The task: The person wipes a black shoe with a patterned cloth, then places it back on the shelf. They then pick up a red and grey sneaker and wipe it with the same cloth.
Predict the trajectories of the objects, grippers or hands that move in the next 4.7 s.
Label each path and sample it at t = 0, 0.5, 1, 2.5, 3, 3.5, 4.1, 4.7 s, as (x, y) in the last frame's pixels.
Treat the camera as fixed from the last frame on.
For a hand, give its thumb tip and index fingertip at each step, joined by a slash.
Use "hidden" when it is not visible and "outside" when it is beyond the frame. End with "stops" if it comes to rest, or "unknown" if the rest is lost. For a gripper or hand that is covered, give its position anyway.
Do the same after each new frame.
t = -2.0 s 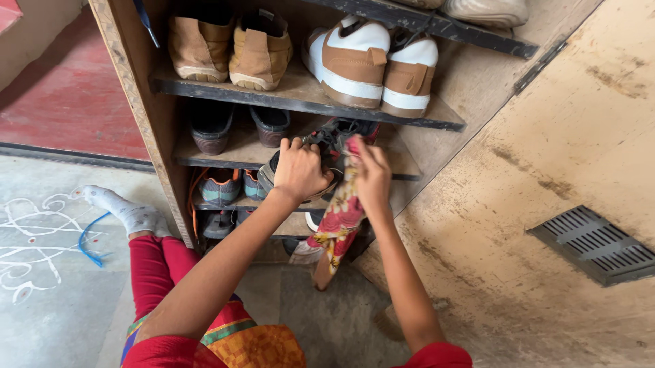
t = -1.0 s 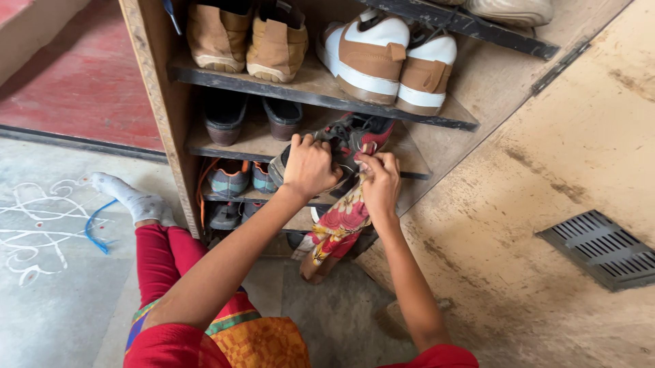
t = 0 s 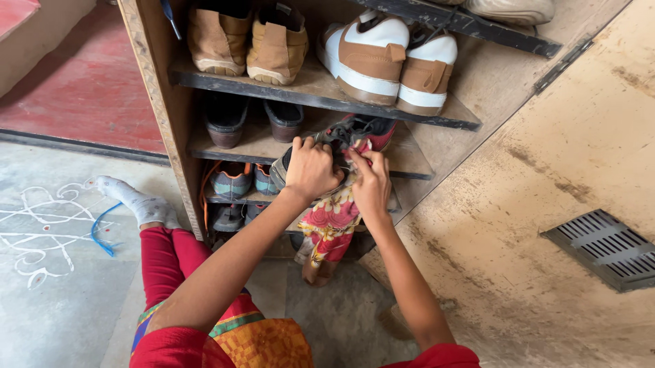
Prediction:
red and yellow patterned cloth: (332, 221) (335, 216) (347, 214) (342, 224) (356, 219) (350, 229) (343, 223) (336, 225)
left hand: (337, 169)/(322, 159) (341, 166)/(325, 155) (339, 167)/(322, 155) (365, 139)/(365, 130) (356, 158)/(365, 147) (353, 142)/(363, 133) (347, 159)/(362, 134) (345, 143)/(360, 129)
right hand: (362, 173)/(351, 150) (366, 161)/(356, 138) (377, 147)/(376, 133) (371, 162)/(373, 146) (386, 173)/(389, 160) (391, 186)/(397, 175) (374, 176)/(370, 164) (371, 172)/(368, 156)

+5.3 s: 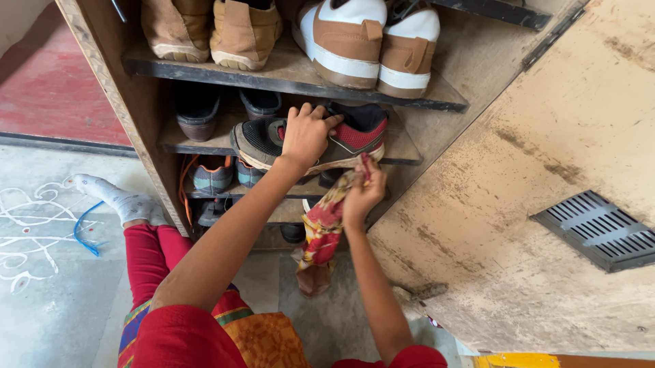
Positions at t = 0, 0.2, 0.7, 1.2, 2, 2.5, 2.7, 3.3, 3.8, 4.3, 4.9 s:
red and yellow patterned cloth: (323, 225) (300, 225) (318, 227) (304, 226) (300, 230) (282, 230) (301, 230) (287, 234) (281, 233) (309, 228) (297, 226)
left hand: (331, 128)/(340, 117) (329, 126)/(338, 115) (330, 126)/(338, 115) (329, 126)/(337, 116) (330, 126)/(338, 116) (329, 126)/(338, 116) (332, 127)/(338, 117) (333, 128)/(340, 116) (331, 127)/(339, 117) (323, 135)/(338, 117) (308, 168)/(308, 145)
right hand: (360, 164)/(362, 157) (318, 181)/(320, 174) (357, 166)/(364, 153) (344, 179)/(349, 165) (346, 173)/(351, 161) (301, 191)/(301, 182) (346, 176)/(353, 159) (325, 189)/(329, 172) (301, 195)/(302, 179) (354, 174)/(355, 161) (322, 180)/(321, 166)

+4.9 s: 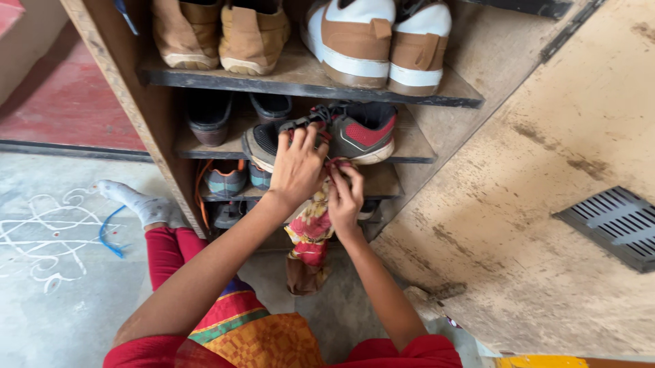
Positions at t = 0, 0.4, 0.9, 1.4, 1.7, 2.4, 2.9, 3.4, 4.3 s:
red and yellow patterned cloth: (310, 227) (331, 224) (328, 225) (307, 230) (328, 231) (328, 229) (308, 233) (330, 230) (331, 232)
left hand: (320, 169)/(321, 146) (323, 168)/(318, 146) (313, 170)/(321, 151) (298, 172)/(307, 152) stops
right hand: (334, 181)/(333, 167) (370, 168)/(372, 155) (370, 173)/(368, 154) (322, 187)/(316, 175) (366, 181)/(364, 167) (371, 177)/(365, 167) (323, 184)/(317, 175) (364, 169)/(364, 156) (362, 177)/(360, 163)

